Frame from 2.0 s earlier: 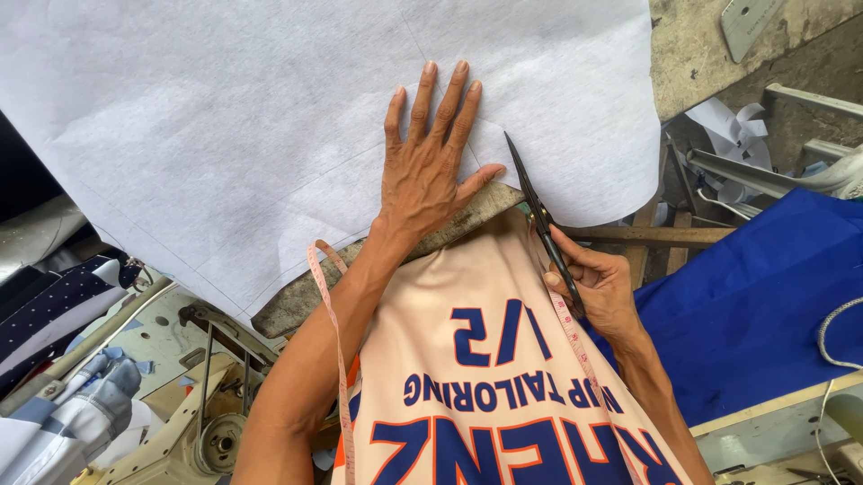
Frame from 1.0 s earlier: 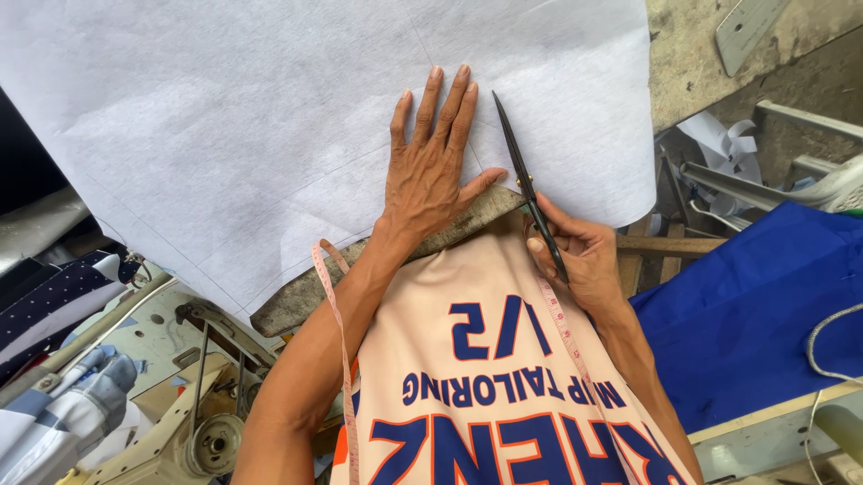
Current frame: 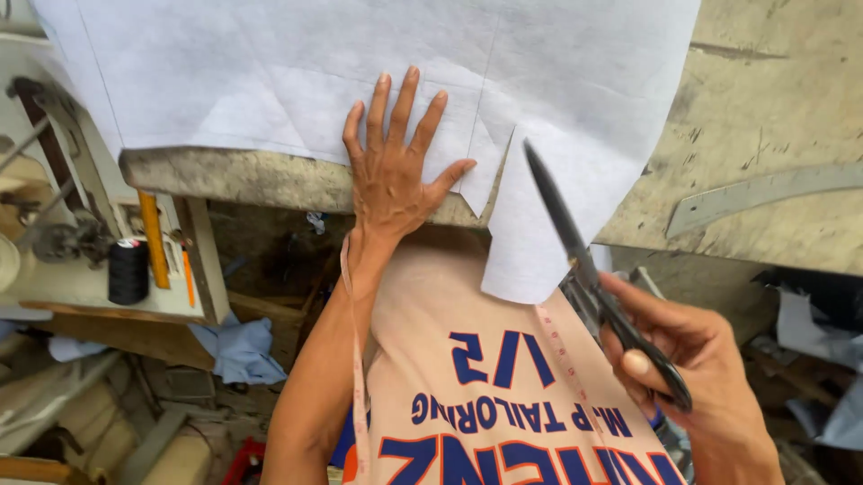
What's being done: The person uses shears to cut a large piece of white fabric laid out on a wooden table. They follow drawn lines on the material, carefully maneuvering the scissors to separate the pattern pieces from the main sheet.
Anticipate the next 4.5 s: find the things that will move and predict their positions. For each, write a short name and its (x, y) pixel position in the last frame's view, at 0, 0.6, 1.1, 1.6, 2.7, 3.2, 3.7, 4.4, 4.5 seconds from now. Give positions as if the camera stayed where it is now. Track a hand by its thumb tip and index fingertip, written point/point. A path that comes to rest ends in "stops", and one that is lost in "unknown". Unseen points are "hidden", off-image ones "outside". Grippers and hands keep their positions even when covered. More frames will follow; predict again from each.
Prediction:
black tailor's shears: (585, 267) (564, 225) (557, 214) (537, 218) (538, 203) (541, 203) (541, 199) (533, 175) (532, 172)
left hand: (476, 158)/(444, 91) (463, 139)/(445, 90) (466, 140)/(446, 87) (467, 140)/(447, 88) (479, 145)/(447, 86) stops
right hand: (625, 365)/(607, 280) (598, 278)/(578, 232) (585, 267)/(567, 219) (547, 274)/(546, 221) (545, 262)/(548, 207) (549, 263)/(553, 208) (551, 261)/(554, 206) (547, 240)/(548, 185) (548, 237)/(547, 182)

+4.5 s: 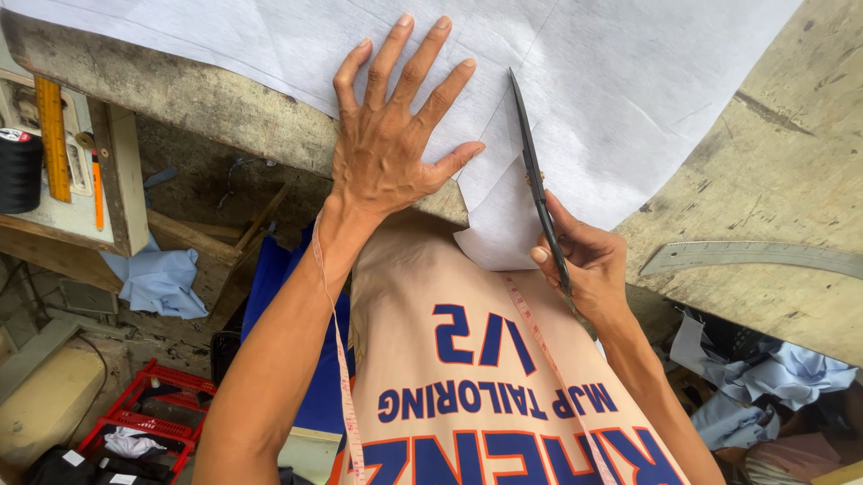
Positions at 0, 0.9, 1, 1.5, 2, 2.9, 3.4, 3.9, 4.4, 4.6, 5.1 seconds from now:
black tailor's shears: (535, 182) (594, 150) (589, 145) (581, 143) (581, 139) (570, 130) (557, 119) (548, 105) (523, 80) (523, 79) (591, 142)
large white fabric sheet: (492, 61) (492, 61) (492, 61) (492, 61) (492, 61) (492, 61) (492, 61) (492, 61) (492, 61) (492, 61) outside
left hand: (490, 140)/(473, 63) (481, 145)/(340, 97) (480, 143)/(337, 94) (477, 144)/(339, 92) (480, 144)/(340, 90) (481, 147)/(352, 87) (484, 149)/(353, 87) (486, 154)/(356, 87) (486, 150)/(354, 83) (491, 156)/(363, 86) (505, 208)/(450, 169)
right hand: (533, 255)/(547, 196) (629, 213)/(610, 155) (627, 211)/(607, 151) (616, 207)/(600, 147) (620, 205)/(601, 145) (614, 197)/(594, 137) (601, 187)/(578, 128) (592, 169)/(569, 111) (567, 143)/(542, 84) (567, 140)/(538, 81) (641, 198)/(611, 143)

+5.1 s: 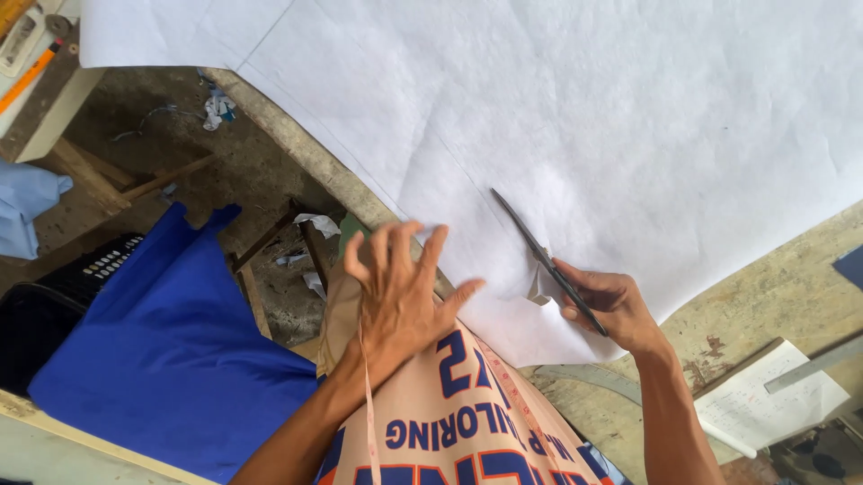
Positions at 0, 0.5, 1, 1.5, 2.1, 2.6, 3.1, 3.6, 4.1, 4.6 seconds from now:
black tailor's shears: (542, 256) (538, 255) (534, 251) (532, 243) (530, 242) (528, 235) (525, 223) (518, 206) (507, 188) (497, 170)
left hand: (480, 283)/(442, 231) (457, 213)/(363, 122) (460, 234)/(364, 122) (458, 237)/(386, 121) (459, 206)/(393, 73) (458, 208)/(393, 70) (452, 205)/(392, 66) (451, 205)/(393, 65) (454, 199)/(362, 63) (457, 199)/(360, 59)
right hand: (563, 312)/(555, 263) (556, 312)/(552, 264) (553, 308)/(547, 259) (549, 302)/(544, 253) (548, 301)/(543, 252) (544, 296)/(540, 245) (541, 281)/(536, 228) (534, 265)/(529, 212) (527, 251)/(521, 196) (515, 234)/(510, 178)

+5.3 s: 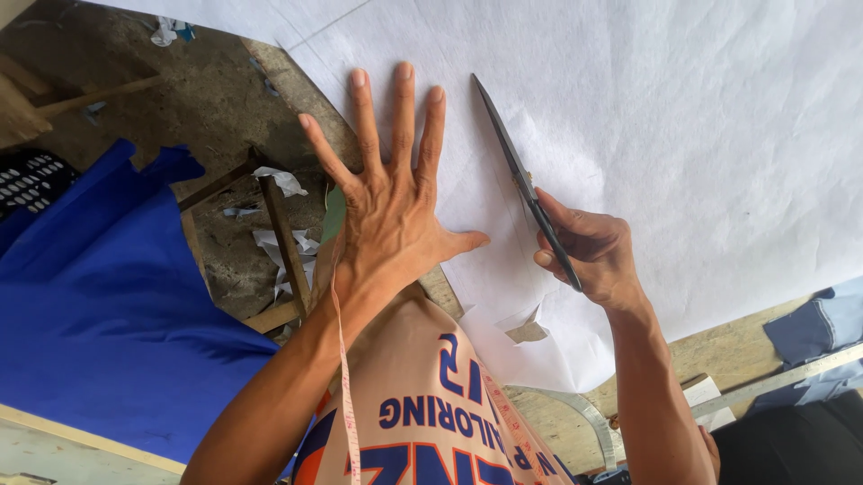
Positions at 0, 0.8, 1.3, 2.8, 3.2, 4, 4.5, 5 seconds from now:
black tailor's shears: (526, 186) (516, 153) (508, 123) (525, 50) (575, 43) (537, 22) (535, 10) (534, 7)
left hand: (493, 241)/(437, 87) (489, 240)/(439, 91) (485, 239)/(442, 92) (425, 97)/outside (418, 129)/outside (423, 139)/outside stops
right hand: (535, 258)/(538, 196) (527, 230)/(530, 163) (524, 204)/(522, 131) (565, 140)/(550, 50) (647, 124)/(606, 38) (585, 109)/(554, 10) (590, 95)/outside (589, 98)/outside

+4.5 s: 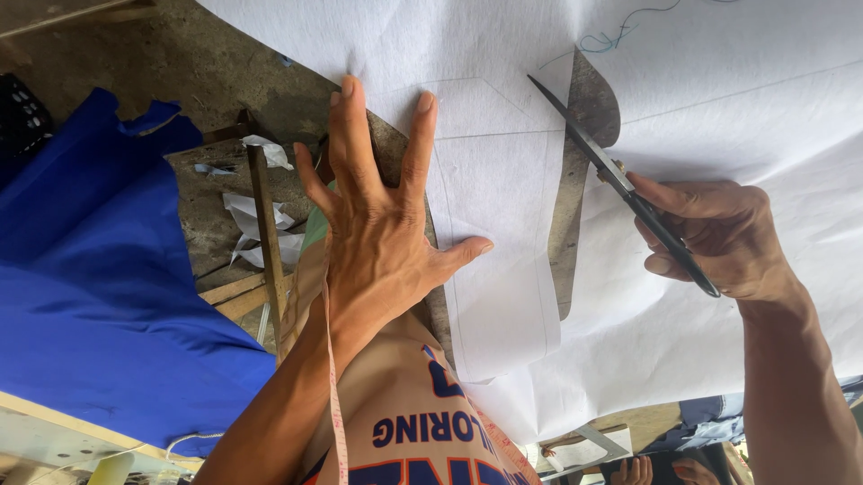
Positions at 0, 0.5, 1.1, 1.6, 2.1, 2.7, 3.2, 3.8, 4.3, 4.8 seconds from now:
black tailor's shears: (620, 182) (620, 179) (624, 173) (622, 166) (612, 150) (606, 125) (613, 345) (501, 375) (428, 353) (333, 227)
white fabric pattern strip: (499, 226) (499, 226) (499, 226) (499, 226) (499, 226) (499, 226) (499, 226) (564, 301) (589, 345) (589, 345)
left hand: (491, 250)/(426, 103) (490, 251)/(426, 105) (490, 252)/(429, 106) (491, 250)/(432, 106) (492, 252)/(431, 104) (495, 251)/(437, 99) (498, 306)/(517, 210) (513, 292)/(559, 272) (449, 176)/(540, 156) (461, 161)/(540, 157)
right hand: (646, 269)/(640, 177) (644, 270)/(641, 175) (661, 267)/(656, 173) (667, 261)/(658, 171) (658, 252)/(645, 150) (654, 228)/(639, 123) (591, 402)/(622, 333) (463, 401)/(500, 369) (404, 354)/(442, 347) (245, 276)/(308, 249)

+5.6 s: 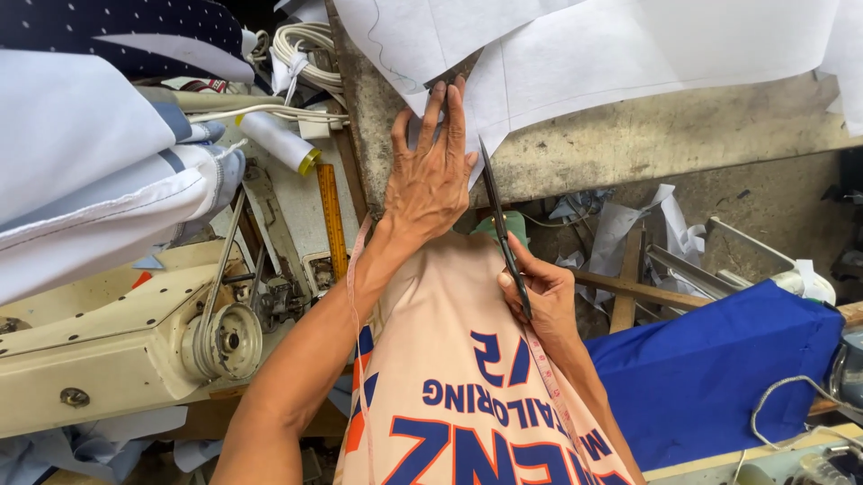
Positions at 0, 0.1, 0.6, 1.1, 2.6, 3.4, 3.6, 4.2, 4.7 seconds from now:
black tailor's shears: (499, 225) (499, 224) (497, 220) (499, 215) (496, 187) (497, 176) (504, 218) (561, 267) (568, 260)
white fabric pattern strip: (641, 48) (641, 48) (641, 48) (641, 48) (641, 48) (641, 48) (641, 48) (613, 37) (647, 25)
small white fabric scrap: hidden hidden hidden hidden hidden (435, 129) (394, 236) (408, 181) (408, 181)
left hand: (472, 153)/(457, 95) (472, 153)/(457, 92) (472, 153)/(459, 93) (474, 153)/(461, 94) (477, 152)/(462, 92) (461, 149)/(443, 87) (436, 139)/(448, 109) (533, 74)/(573, 67) (594, 135)/(611, 75)
right hand: (501, 277)/(509, 235) (499, 277)/(509, 235) (498, 274)/(507, 232) (499, 270)/(509, 227) (497, 244)/(507, 201) (500, 235)/(511, 196) (507, 274)/(516, 234) (559, 316)/(568, 274) (561, 308)/(571, 272)

